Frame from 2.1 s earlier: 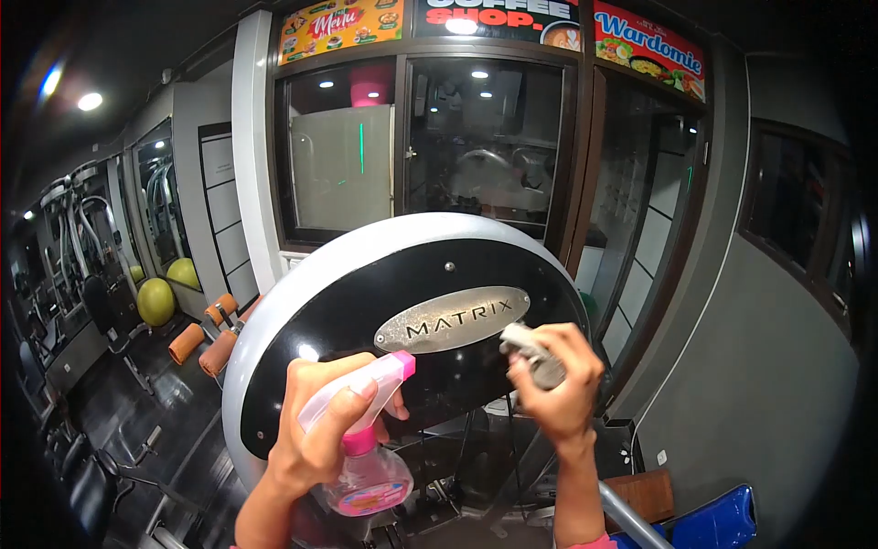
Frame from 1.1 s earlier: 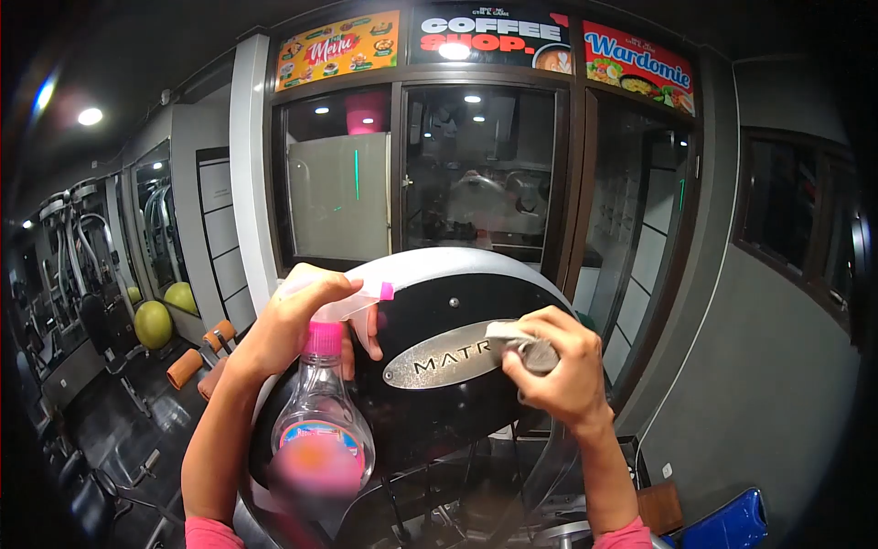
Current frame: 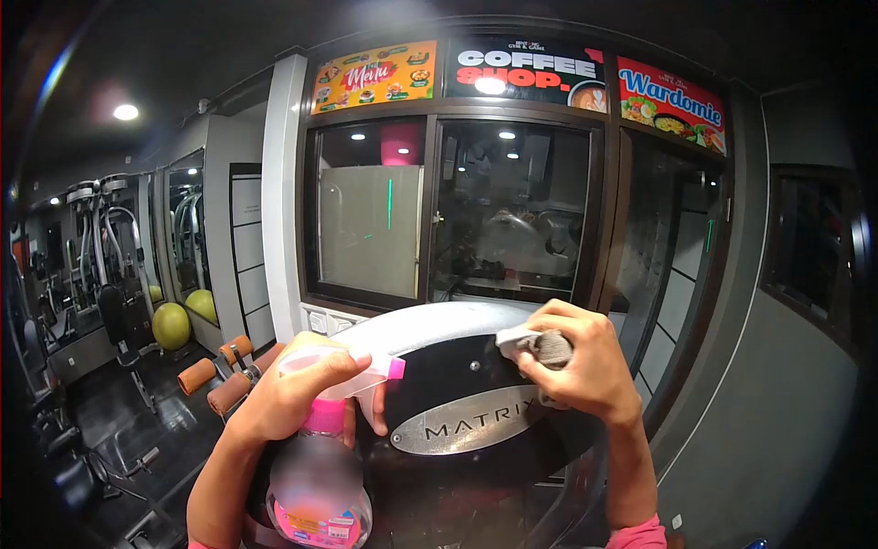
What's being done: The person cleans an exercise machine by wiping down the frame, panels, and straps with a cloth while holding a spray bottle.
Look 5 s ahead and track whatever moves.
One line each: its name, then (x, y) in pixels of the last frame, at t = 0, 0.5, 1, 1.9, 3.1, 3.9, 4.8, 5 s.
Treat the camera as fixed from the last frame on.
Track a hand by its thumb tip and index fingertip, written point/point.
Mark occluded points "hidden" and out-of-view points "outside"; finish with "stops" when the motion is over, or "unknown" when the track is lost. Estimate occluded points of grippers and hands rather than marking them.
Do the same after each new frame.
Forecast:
clear spray bottle with pink nozzle: (321, 453) (320, 457) (319, 451) (319, 451) (325, 452) (391, 509) outside outside
grey cleaning cloth: (538, 349) (504, 319) (498, 290) (482, 325) (553, 385) (522, 429) (566, 450) (520, 492)
left hand: (365, 349)/(388, 382) (352, 344)/(376, 391) (344, 334)/(364, 392) (344, 331)/(366, 380) (379, 343)/(394, 381) (452, 400)/(450, 440) (433, 471)/(431, 498) (444, 476)/(435, 500)
right hand: (521, 355)/(523, 334) (491, 328)/(491, 309) (488, 299)/(491, 282) (475, 334)/(475, 310) (537, 385)/(539, 362) (509, 434)/(516, 407) (548, 447)/(562, 425) (498, 491)/(515, 468)

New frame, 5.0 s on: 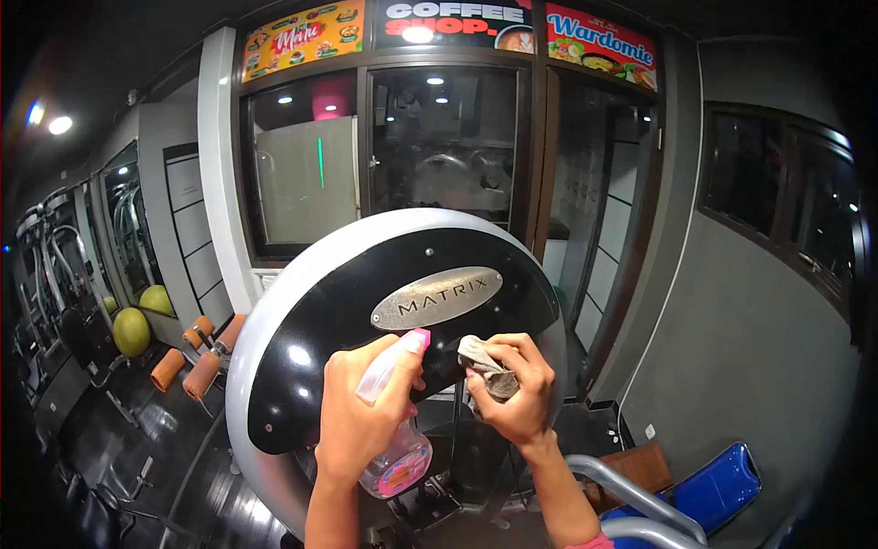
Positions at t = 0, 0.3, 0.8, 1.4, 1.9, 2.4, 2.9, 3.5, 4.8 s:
clear spray bottle with pink nozzle: (397, 434) (408, 435) (437, 419) (450, 393) (443, 387) (447, 399) (451, 403) (441, 333) (385, 281)
grey cleaning cloth: (490, 368) (516, 351) (527, 349) (530, 351) (522, 351) (518, 330) (506, 310) (512, 273) (464, 220)
left hand: (422, 340)/(419, 375) (432, 363)/(417, 392) (470, 391)/(449, 403) (471, 364)/(456, 381) (467, 363)/(459, 377) (468, 356)/(459, 376) (461, 349)/(456, 371) (453, 236)/(444, 287) (415, 185)/(420, 232)
right hand: (471, 369)/(480, 345) (501, 345)/(513, 329) (511, 344)/(517, 327) (516, 350)/(526, 333) (507, 354)/(514, 334) (507, 332)/(510, 310) (495, 317)/(496, 292) (501, 276)/(497, 259) (455, 225)/(451, 211)

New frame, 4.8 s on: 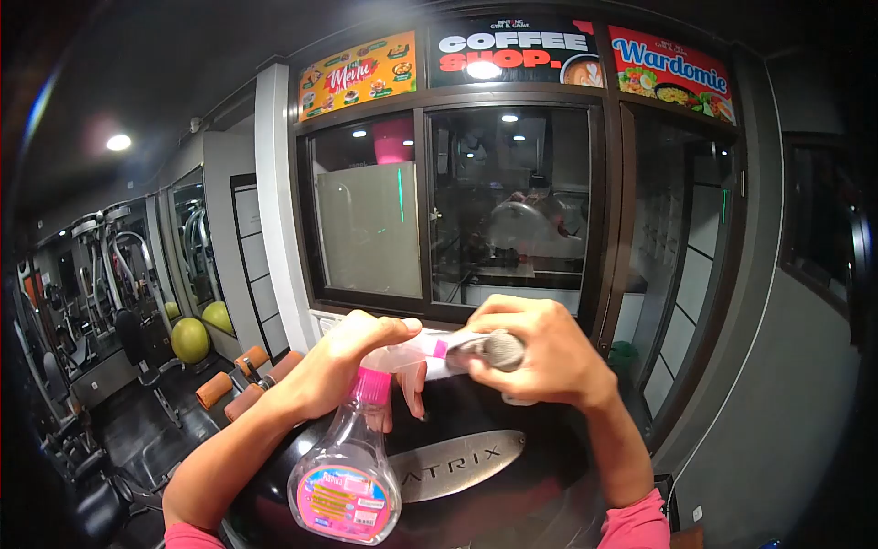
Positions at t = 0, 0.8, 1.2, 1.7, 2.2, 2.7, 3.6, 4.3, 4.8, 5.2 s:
clear spray bottle with pink nozzle: (354, 446) (350, 446) (351, 456) (348, 473) (355, 482) (412, 543) outside outside outside outside
grey cleaning cloth: (488, 351) (542, 333) (557, 362) (565, 390) (570, 420) (584, 432) (558, 482) (540, 504) (578, 500) (601, 499)
left hand: (408, 319)/(419, 376) (412, 334)/(420, 391) (406, 342)/(412, 396) (414, 359)/(422, 404) (407, 349)/(426, 391) (481, 437)/(469, 476) (508, 494)/(492, 512) (513, 501)/(492, 508) (555, 477)/(520, 508) (573, 476)/(543, 503)
right hand: (473, 360)/(474, 336) (524, 344)/(519, 329) (544, 371)/(543, 349) (547, 390)/(548, 369) (548, 423)/(556, 401) (566, 431)/(575, 412) (542, 481)/(556, 464) (530, 503)/(544, 485) (566, 494)/(577, 474) (591, 494)/(603, 474)

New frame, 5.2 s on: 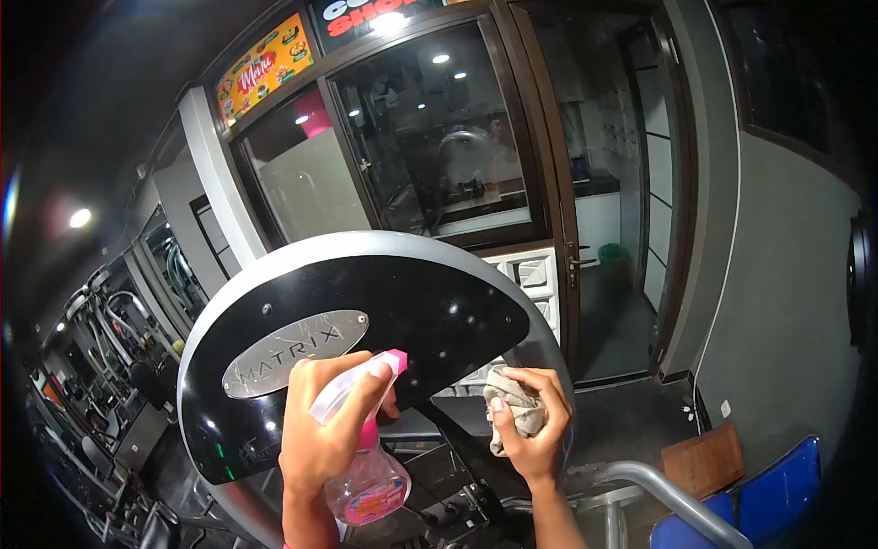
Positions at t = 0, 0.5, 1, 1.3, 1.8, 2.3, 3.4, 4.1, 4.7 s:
clear spray bottle with pink nozzle: (365, 456) (366, 457) (366, 457) (367, 449) (368, 444) (350, 434) (368, 437) (379, 437) (379, 438)
grey cleaning cloth: (513, 404) (430, 407) (453, 369) (409, 330) (409, 294) (398, 267) (463, 242) (469, 286) (455, 367)
left hand: (382, 361)/(387, 400) (377, 377)/(389, 404) (375, 388)/(386, 411) (376, 386)/(391, 401) (371, 375)/(388, 389) (333, 351)/(363, 365) (371, 364)/(388, 382) (377, 372)/(391, 383) (382, 372)/(392, 388)
right hand: (498, 397)/(507, 371) (422, 412)/(418, 389) (447, 372)/(443, 345) (399, 334)/(399, 305) (397, 298)/(398, 275) (387, 272)/(390, 251) (445, 241)/(457, 236) (457, 287)/(460, 268) (449, 373)/(450, 345)

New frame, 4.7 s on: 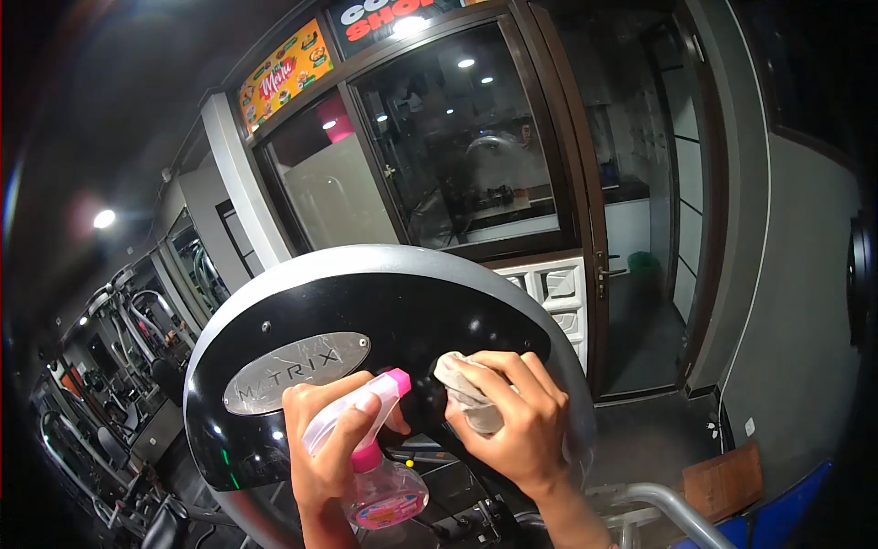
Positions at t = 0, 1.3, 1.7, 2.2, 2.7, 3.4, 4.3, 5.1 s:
clear spray bottle with pink nozzle: (375, 467) (401, 479) (449, 462) (457, 462) (455, 461) (454, 465) (469, 472) (499, 508)
grey cleaning cloth: (468, 390) (498, 317) (517, 288) (536, 281) (578, 337) (564, 371) (574, 417) (589, 356)
left hand: (379, 398)/(394, 412) (403, 427)/(421, 423) (473, 417)/(469, 421) (477, 413)/(475, 418) (475, 418)/(474, 421) (480, 420)/(475, 424) (509, 440)/(487, 430) (517, 477)/(518, 479)
right hand: (461, 396)/(462, 367) (486, 314)/(487, 292) (500, 284)/(500, 268) (518, 274)/(525, 270) (564, 322)/(568, 321) (550, 364)/(561, 343) (565, 417)/(566, 398) (578, 347)/(577, 341)

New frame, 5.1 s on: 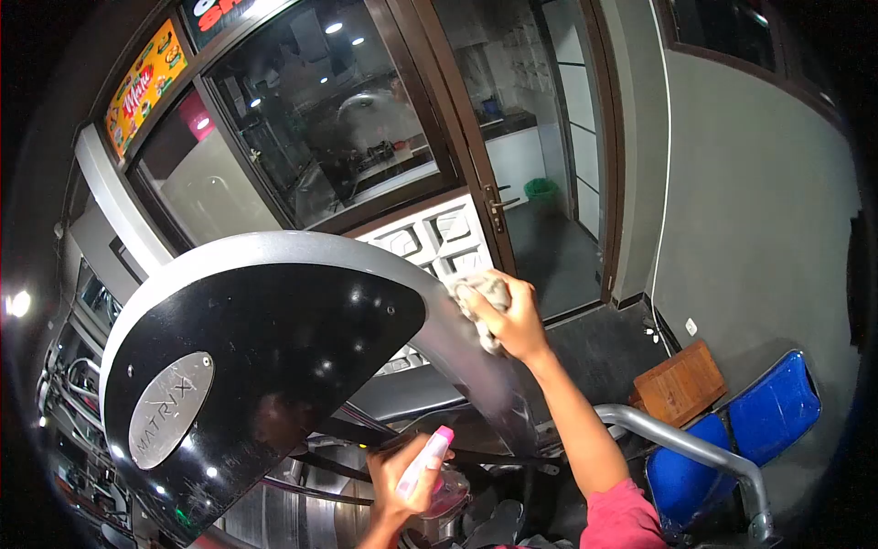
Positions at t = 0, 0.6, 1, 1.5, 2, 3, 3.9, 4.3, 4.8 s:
clear spray bottle with pink nozzle: (434, 487) (426, 490) (419, 496) (413, 509) (413, 509) (420, 504) (422, 509) (418, 511) (430, 513)
grey cleaning cloth: (481, 299) (483, 358) (446, 362) (459, 372) (483, 360) (540, 400) (484, 397) (529, 427) (528, 432)
left hand: (439, 451)/(444, 450) (409, 467)/(433, 460) (411, 473)/(423, 465) (412, 484)/(418, 483) (409, 485)/(424, 487) (421, 482)/(432, 486) (424, 489)/(431, 491) (422, 492)/(431, 494) (429, 488)/(436, 491)
right hand: (464, 293)/(464, 285) (471, 361)/(476, 340) (436, 361)/(429, 346) (455, 375)/(441, 357) (475, 367)/(470, 344) (529, 383)/(527, 380) (481, 405)/(464, 386) (512, 444)/(501, 435) (522, 442)/(511, 441)

